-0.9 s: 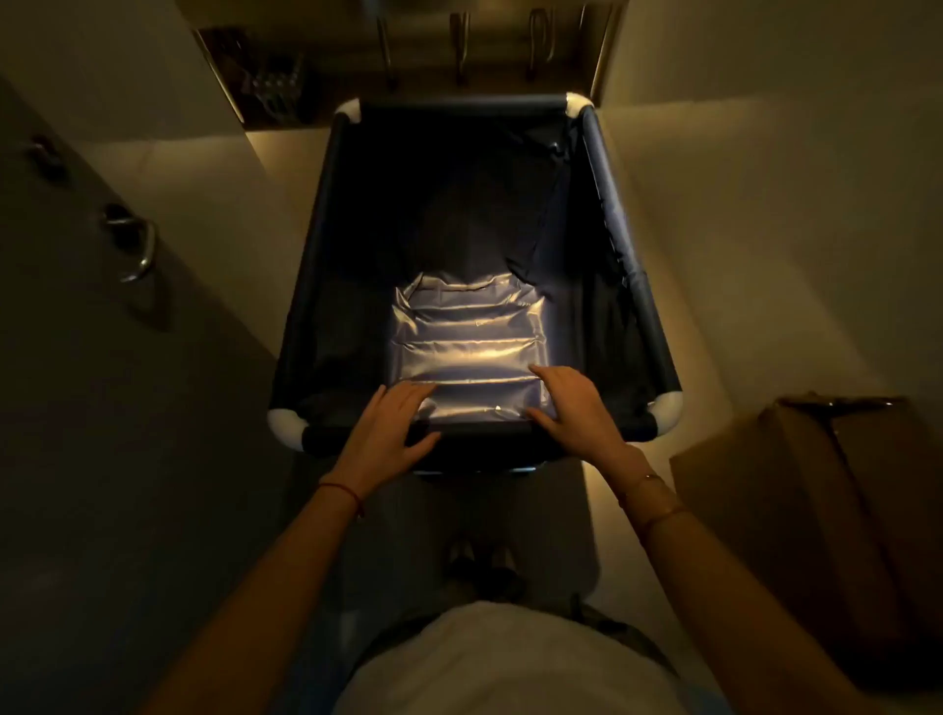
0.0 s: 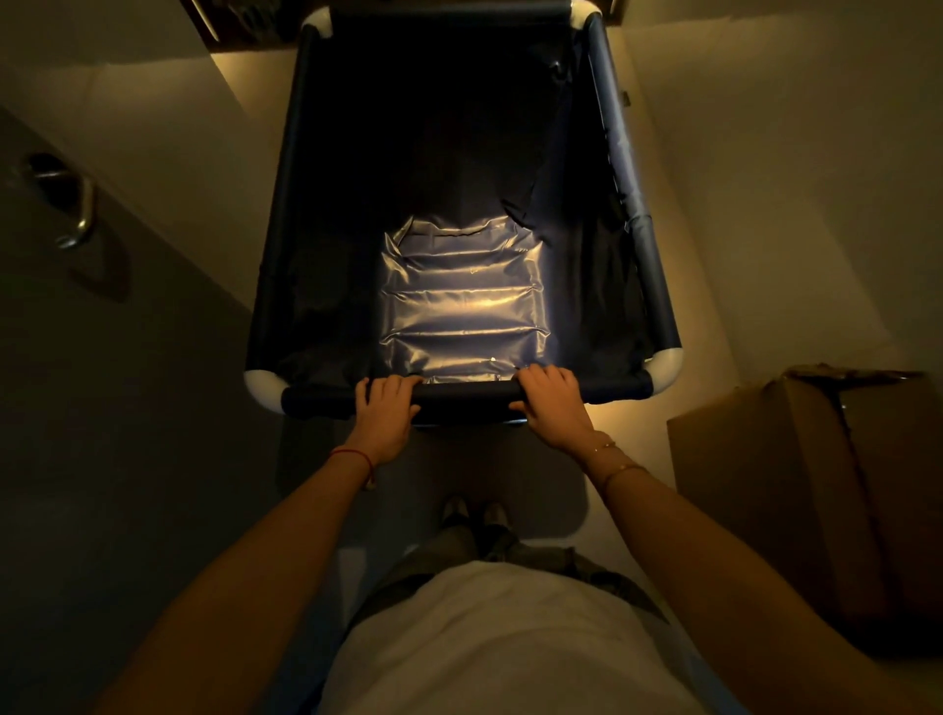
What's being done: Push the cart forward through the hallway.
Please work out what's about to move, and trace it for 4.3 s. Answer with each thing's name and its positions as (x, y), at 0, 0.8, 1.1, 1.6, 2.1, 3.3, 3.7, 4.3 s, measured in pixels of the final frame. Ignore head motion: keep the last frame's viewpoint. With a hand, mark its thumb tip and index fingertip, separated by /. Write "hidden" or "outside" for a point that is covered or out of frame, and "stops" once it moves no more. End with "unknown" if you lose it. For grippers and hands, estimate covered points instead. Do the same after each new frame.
dark blue fabric laundry cart: (460, 214) (440, 124) (433, 67) outside outside outside outside outside
left hand: (414, 406)/(416, 376) (418, 294)/(417, 273) (411, 231)/(412, 212) (404, 121)/(402, 111) (402, 58)/(396, 50) outside outside outside
right hand: (512, 404)/(518, 381) (506, 284)/(514, 267) (495, 218)/(501, 203) (476, 118)/(482, 109) (463, 36)/(469, 31) outside outside outside

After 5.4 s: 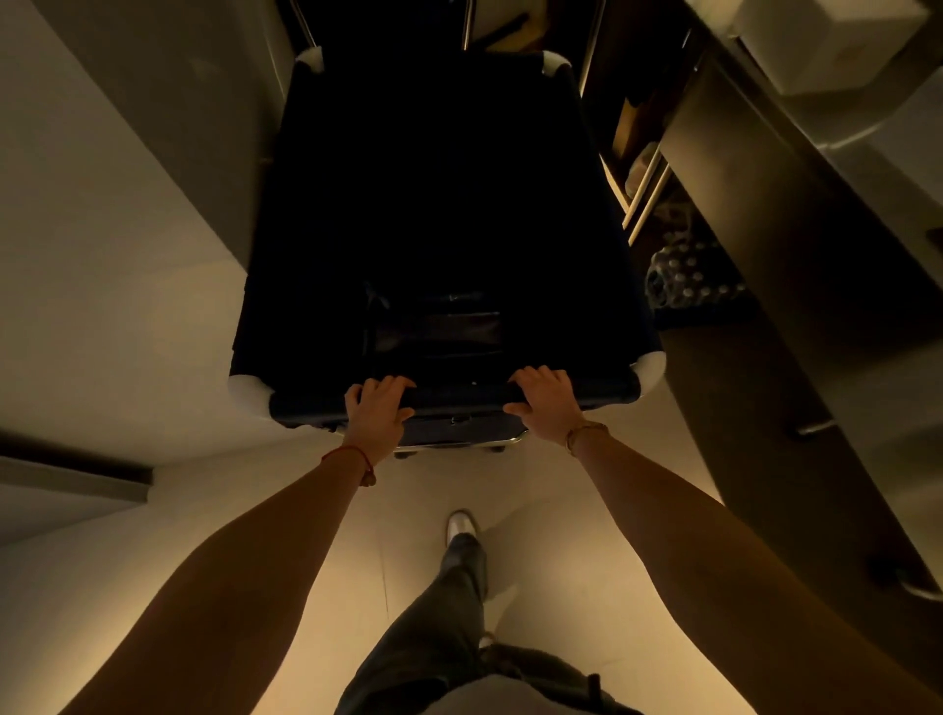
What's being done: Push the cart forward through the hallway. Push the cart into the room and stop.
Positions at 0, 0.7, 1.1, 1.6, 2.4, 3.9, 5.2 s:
dark blue fabric laundry cart: (442, 243) (422, 145) (416, 95) (411, 45) (404, 30) (406, 48) (401, 29)
left hand: (401, 407)/(410, 385) (409, 297)/(413, 283) (402, 237)/(402, 225) (393, 183)/(385, 172) (394, 170)/(385, 163) (389, 183)/(384, 172) (396, 162)/(385, 137)
right hand: (504, 402)/(512, 381) (498, 286)/(503, 268) (482, 222)/(487, 210) (467, 168)/(470, 158) (465, 159)/(468, 149) (468, 166)/(470, 155) (464, 156)/(465, 139)

